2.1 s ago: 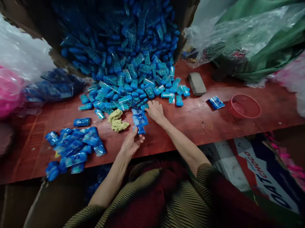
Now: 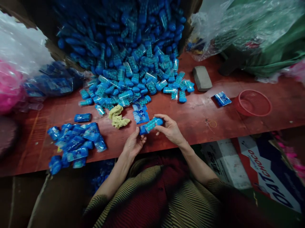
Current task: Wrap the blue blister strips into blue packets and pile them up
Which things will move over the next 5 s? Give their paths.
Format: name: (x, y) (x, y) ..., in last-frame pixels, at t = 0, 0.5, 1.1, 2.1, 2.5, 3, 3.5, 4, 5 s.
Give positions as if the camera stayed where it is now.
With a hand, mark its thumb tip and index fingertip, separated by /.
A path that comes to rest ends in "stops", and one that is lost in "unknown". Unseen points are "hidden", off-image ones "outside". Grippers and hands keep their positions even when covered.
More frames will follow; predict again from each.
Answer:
blue printed packet sleeve: (143, 130) (142, 128) (141, 128) (143, 130) (143, 131) (144, 131) (145, 132) (147, 133) (106, 122)
blue blister strip: (153, 124) (153, 126) (152, 127) (152, 130) (146, 131) (144, 131) (145, 132) (145, 132) (106, 122)
left hand: (139, 127)/(141, 130) (138, 126)/(140, 129) (137, 124)/(140, 128) (140, 124)/(141, 127) (140, 124)/(139, 126) (143, 126)/(144, 123) (147, 130)/(145, 131) (147, 132)/(149, 131) (133, 127)/(134, 127)
right hand: (154, 127)/(154, 116) (153, 130)/(155, 120) (152, 132)/(154, 124) (152, 135)/(156, 126) (150, 136)/(147, 127) (147, 137)/(148, 126) (147, 142)/(145, 119) (151, 141)/(145, 120) (145, 116)/(145, 116)

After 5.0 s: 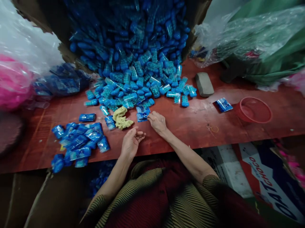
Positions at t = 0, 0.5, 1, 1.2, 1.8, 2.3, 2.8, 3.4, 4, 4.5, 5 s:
blue printed packet sleeve: (142, 117) (143, 120) (141, 128) (141, 127) (140, 131) (146, 126) (151, 126) (148, 130) (142, 132) stops
blue blister strip: hidden hidden hidden hidden hidden hidden (174, 93) (174, 93) (161, 116) (162, 119) (157, 131)
blue blister strip: hidden hidden hidden hidden hidden hidden (192, 86) (178, 106) (178, 109) stops
left hand: (137, 128)/(138, 128) (144, 119)/(143, 122) (142, 126)/(141, 127) (140, 124)/(139, 125) (142, 129)/(140, 130) (147, 121)/(145, 122) (152, 124)/(148, 124) (148, 128)/(147, 131) (139, 132)/(141, 134) stops
right hand: (148, 118)/(147, 118) (145, 123)/(144, 116) (146, 118)/(144, 114) (150, 114)/(150, 106) (147, 119)/(146, 117) (148, 120)/(148, 127) (182, 90)/(188, 86) (175, 108)/(175, 102) (163, 118)/(164, 113) (161, 113)/(161, 111) (159, 132)/(154, 123)

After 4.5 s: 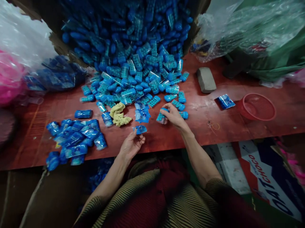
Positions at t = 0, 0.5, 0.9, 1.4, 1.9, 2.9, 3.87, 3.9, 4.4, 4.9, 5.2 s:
blue printed packet sleeve: (140, 130) (141, 132) (140, 133) (138, 133) (139, 131) (135, 129) (141, 131) (141, 131) (144, 133) stops
blue blister strip: (162, 116) (156, 129) (155, 130) (154, 132) (152, 132) (145, 135) stops
left hand: (138, 129)/(138, 133) (139, 130)/(140, 132) (138, 133)/(138, 134) (136, 132)/(135, 132) (137, 129)/(139, 133) (141, 128)/(139, 130) (146, 133)/(149, 127) (146, 133)/(149, 127) (151, 136)/(154, 134) (152, 134)/(157, 136) (155, 138)/(158, 134)
right hand: (160, 110)/(161, 108) (158, 129)/(153, 121) (156, 132)/(154, 123) (155, 135)/(155, 124) (153, 138)/(156, 128) (150, 141)/(148, 131) (148, 145)/(146, 124) (148, 145)/(146, 124) (148, 144)/(149, 121) (148, 146)/(147, 124) (150, 146)/(146, 124)

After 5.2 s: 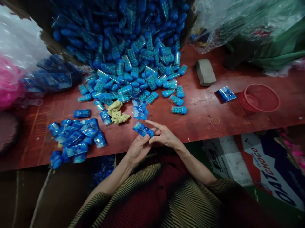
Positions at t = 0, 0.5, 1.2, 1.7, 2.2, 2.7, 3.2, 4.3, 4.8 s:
blue printed packet sleeve: (143, 130) (141, 127) (139, 128) (139, 129) (138, 125) (141, 130) (144, 133) (143, 135) (139, 133)
blue blister strip: (143, 130) (141, 127) (140, 128) (140, 129) (139, 125) (140, 130) (143, 132) (141, 134) (137, 132)
left hand: (151, 134)/(155, 130) (144, 128)/(148, 127) (145, 129)/(148, 127) (146, 130)/(147, 129) (146, 131)/(148, 130) (144, 127)/(144, 125) (146, 129)/(148, 127) (144, 130)/(142, 134) (139, 129)/(138, 130)
right hand: (147, 142)/(143, 120) (148, 133)/(144, 123) (147, 133)/(143, 122) (146, 134)/(145, 133) (147, 127)/(145, 122) (145, 132)/(143, 123) (146, 144)/(142, 119) (153, 134)/(152, 140) (152, 132)/(149, 135)

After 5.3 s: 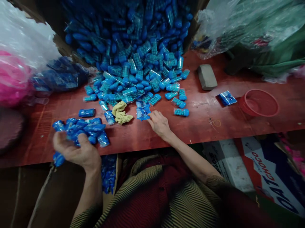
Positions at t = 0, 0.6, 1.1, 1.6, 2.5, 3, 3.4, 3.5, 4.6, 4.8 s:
blue printed packet sleeve: (143, 115) (143, 114) (144, 121) (144, 121) (146, 126) (149, 128) (150, 129) (149, 128) (143, 128) (144, 127)
blue blister strip: (181, 112) (181, 112) (181, 112) (181, 112) (162, 122) (164, 124) (164, 124) (163, 125) (159, 131) (160, 131)
left hand: (86, 134)/(64, 130) (144, 120)/(142, 120) (145, 120)/(144, 122) (149, 118)/(145, 124) (144, 124)/(144, 129) (146, 125)/(147, 129) (148, 126)/(149, 130) (145, 126)/(146, 130) (139, 124)/(142, 129) (139, 125)/(142, 129)
right hand: (148, 119)/(148, 118) (147, 119)/(146, 119) (147, 119)/(147, 121) (148, 118)/(148, 124) (161, 125)/(161, 116) (157, 127)/(146, 118) (154, 125)/(147, 126) (156, 124)/(151, 121) (158, 134)/(156, 126) (160, 135)/(156, 128)

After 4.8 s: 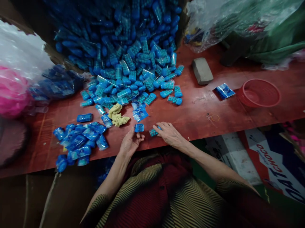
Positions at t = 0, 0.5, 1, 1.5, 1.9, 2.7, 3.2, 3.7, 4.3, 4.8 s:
blue printed packet sleeve: (140, 128) (139, 129) (139, 130) (138, 129) (139, 131) (137, 129) (140, 133) stops
blue blister strip: (156, 131) (151, 130) (149, 131) (148, 132) (147, 133) (143, 132) (140, 135) stops
left hand: (135, 126)/(138, 130) (136, 127)/(138, 134) (134, 128)/(137, 133) (133, 128)/(137, 134) (135, 128)/(137, 132) (145, 131)/(144, 130) (141, 133)/(144, 130) (146, 138)/(150, 136) (148, 136)/(150, 133) (149, 134)/(153, 134)
right hand: (157, 134)/(153, 127) (151, 133)/(148, 126) (151, 133)/(148, 126) (150, 136)/(148, 126) (149, 137)/(146, 128) (148, 134)/(146, 126) (144, 144)/(144, 123) (145, 150)/(142, 123) (147, 144)/(143, 121) (146, 141)/(143, 124)

